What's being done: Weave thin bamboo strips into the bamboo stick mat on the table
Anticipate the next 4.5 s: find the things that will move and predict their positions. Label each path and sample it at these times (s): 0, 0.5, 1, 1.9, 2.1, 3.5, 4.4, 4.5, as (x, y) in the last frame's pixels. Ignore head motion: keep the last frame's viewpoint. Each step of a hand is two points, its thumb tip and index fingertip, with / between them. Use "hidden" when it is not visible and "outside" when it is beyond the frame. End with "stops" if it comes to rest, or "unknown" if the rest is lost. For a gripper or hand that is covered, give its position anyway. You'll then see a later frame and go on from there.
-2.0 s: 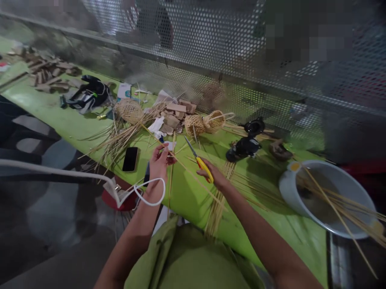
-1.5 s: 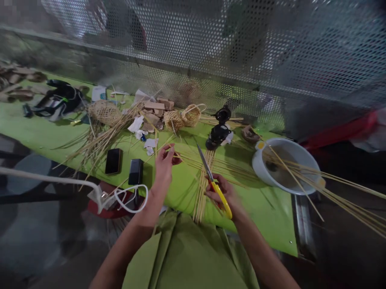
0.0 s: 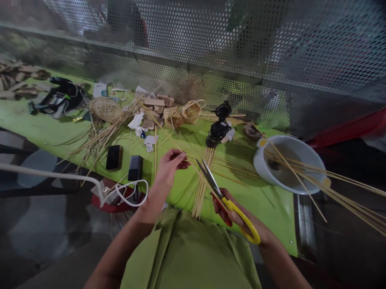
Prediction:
scissors with yellow and red handles: (224, 201) (222, 208) (219, 210) (218, 209) (219, 210) (216, 211) (220, 210) (220, 210)
left hand: (188, 153)/(182, 155) (184, 151)/(179, 154) (183, 155)/(179, 156) stops
right hand: (230, 214)/(215, 207) (228, 221)/(215, 211) (217, 222)/(212, 208) (216, 220)/(211, 207) (218, 221)/(212, 209) (210, 219)/(208, 206) (216, 221)/(210, 206) (214, 221)/(209, 205)

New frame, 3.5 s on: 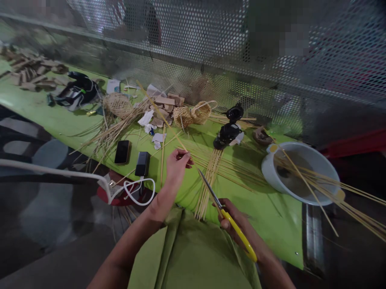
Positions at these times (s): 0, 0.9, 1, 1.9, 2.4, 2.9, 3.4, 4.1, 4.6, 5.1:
scissors with yellow and red handles: (223, 212) (228, 211) (227, 211) (224, 210) (221, 212) (220, 214) (218, 214) stops
thin bamboo strip: (187, 152) (188, 152) (188, 152) (186, 152) (186, 153) (185, 154) (183, 155) (183, 159) stops
left hand: (190, 154)/(187, 155) (191, 155)/(188, 155) (192, 155)/(188, 155) (190, 154)/(186, 155) (189, 155)/(186, 156) (189, 156)/(185, 157) (187, 158)/(183, 159) (187, 161)/(184, 162) stops
right hand: (218, 219)/(214, 207) (223, 221)/(217, 206) (222, 221)/(216, 206) (220, 221)/(215, 206) (216, 221)/(213, 207) (216, 221)/(212, 209) (212, 222)/(211, 210) (215, 224)/(209, 210) (211, 224)/(209, 211) (210, 222)/(208, 211)

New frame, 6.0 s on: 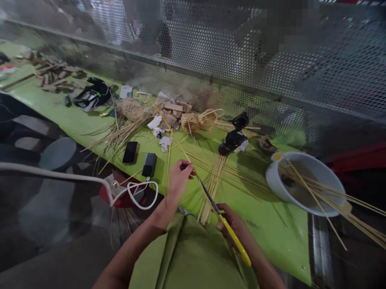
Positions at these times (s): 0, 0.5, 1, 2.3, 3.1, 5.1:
scissors with yellow and red handles: (221, 217) (221, 213) (222, 210) (223, 208) (222, 209) (223, 211)
right hand: (213, 222)/(213, 213) (215, 221)/(214, 207) (216, 215)/(214, 206) (217, 215)/(216, 203) (215, 214)/(215, 206) (217, 217)/(214, 207)

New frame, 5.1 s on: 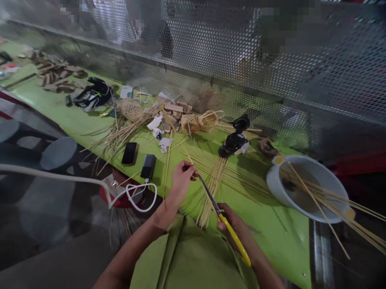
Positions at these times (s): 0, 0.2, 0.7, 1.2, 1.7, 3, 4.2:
scissors with yellow and red handles: (221, 217) (221, 216) (221, 215) (219, 215) (224, 212) (225, 178) (257, 172)
thin bamboo strip: (192, 164) (192, 164) (192, 164) (192, 165) (193, 166) (207, 177) (202, 170)
left hand: (199, 165)/(193, 167) (198, 166)/(194, 167) (198, 165)/(193, 167) (200, 166)/(194, 168) (199, 166)/(193, 169) (209, 176)/(204, 178) (206, 172)/(200, 173)
right hand: (215, 223)/(213, 212) (215, 222)/(213, 212) (214, 220)/(213, 212) (213, 222)/(212, 211) (216, 213)/(215, 207) (211, 184)/(220, 173) (236, 180)/(245, 169)

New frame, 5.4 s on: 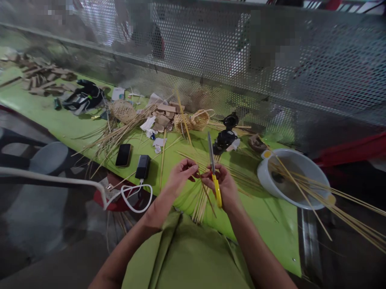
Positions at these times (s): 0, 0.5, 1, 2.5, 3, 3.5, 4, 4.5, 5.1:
thin bamboo strip: (198, 169) (198, 171) (200, 174) (201, 173) (203, 176) stops
right hand: (201, 181)/(210, 169) (201, 179)/(210, 168) (202, 178)/(211, 169) (201, 175)/(211, 165) (203, 177)/(214, 167) (201, 180)/(211, 170) (204, 178)/(212, 167) (205, 178)/(214, 166) (208, 179)/(217, 168)

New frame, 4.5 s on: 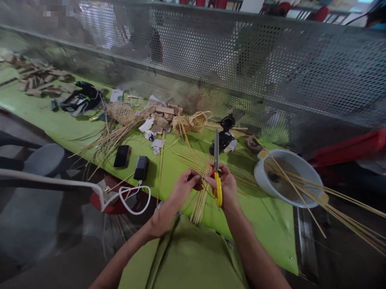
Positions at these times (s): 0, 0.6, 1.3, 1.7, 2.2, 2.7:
scissors with yellow and red handles: (217, 173) (218, 175) (239, 208) (250, 213) stops
left hand: (205, 174)/(198, 179) (203, 176)/(198, 181) (196, 165)/(192, 169) (201, 167)/(196, 171) (206, 178)/(202, 181) (203, 177)/(199, 181)
right hand: (203, 178)/(212, 166) (207, 178)/(215, 168) (244, 215)/(241, 205) (208, 188)/(206, 189) (205, 185)/(207, 188) (205, 182)/(207, 186)

